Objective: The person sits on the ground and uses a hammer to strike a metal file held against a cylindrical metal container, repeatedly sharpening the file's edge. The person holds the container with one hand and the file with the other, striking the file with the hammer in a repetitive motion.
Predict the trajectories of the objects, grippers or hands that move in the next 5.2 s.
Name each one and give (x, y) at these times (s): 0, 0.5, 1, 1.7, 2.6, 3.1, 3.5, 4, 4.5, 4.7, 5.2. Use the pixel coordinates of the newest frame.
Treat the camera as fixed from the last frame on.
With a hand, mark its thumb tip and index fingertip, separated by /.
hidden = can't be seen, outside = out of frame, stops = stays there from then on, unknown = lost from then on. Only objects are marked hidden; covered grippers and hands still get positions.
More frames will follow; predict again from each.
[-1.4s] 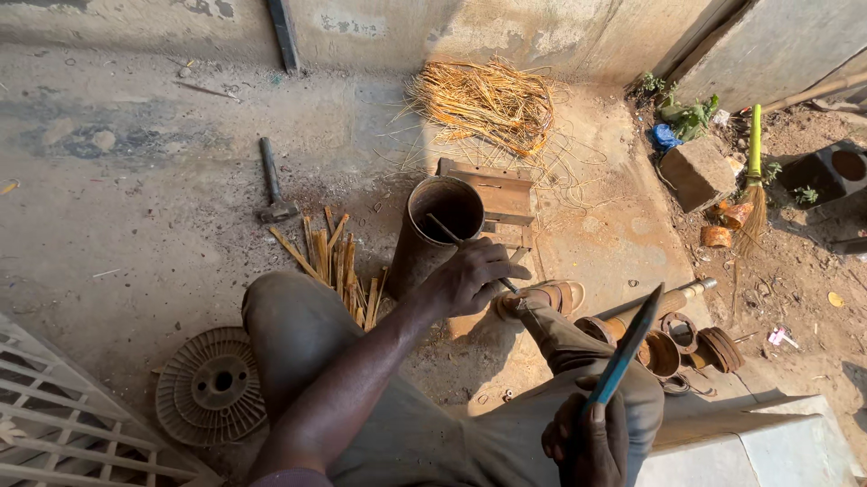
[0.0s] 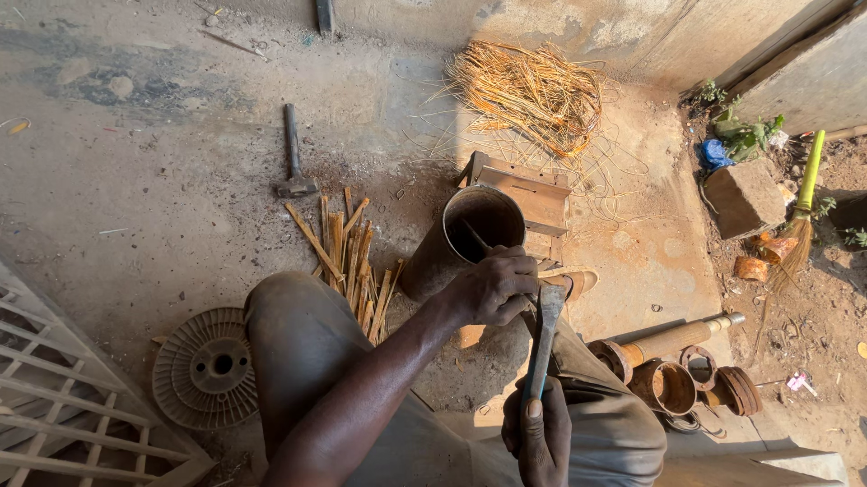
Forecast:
flat metal chisel with blue shaft: (542, 352) (539, 361) (566, 375) (644, 447) (537, 355) (540, 326) (560, 376) (576, 416) (594, 403) (610, 418) (561, 363)
thin metal rod: (496, 258) (498, 265) (499, 265) (496, 262) (499, 270) (499, 271) (504, 279) (501, 276) (504, 278) (500, 276) (498, 274)
left hand: (524, 302)/(534, 297) (540, 291)/(521, 285) (538, 287)/(524, 289) (541, 283)/(519, 286) (538, 308)/(528, 299) (542, 297)/(521, 297) (542, 301)/(524, 303) (543, 301)/(524, 303) (545, 303)/(526, 303) (543, 306)/(526, 305) (537, 303)/(515, 305)
right hand: (538, 400)/(520, 393) (526, 385)/(510, 381) (539, 383)/(525, 371) (592, 442)/(572, 407) (526, 383)/(511, 385) (538, 373)/(527, 374) (541, 398)/(526, 389) (550, 418)/(535, 398) (567, 437)/(543, 409) (582, 457)/(550, 428) (547, 409)/(526, 399)

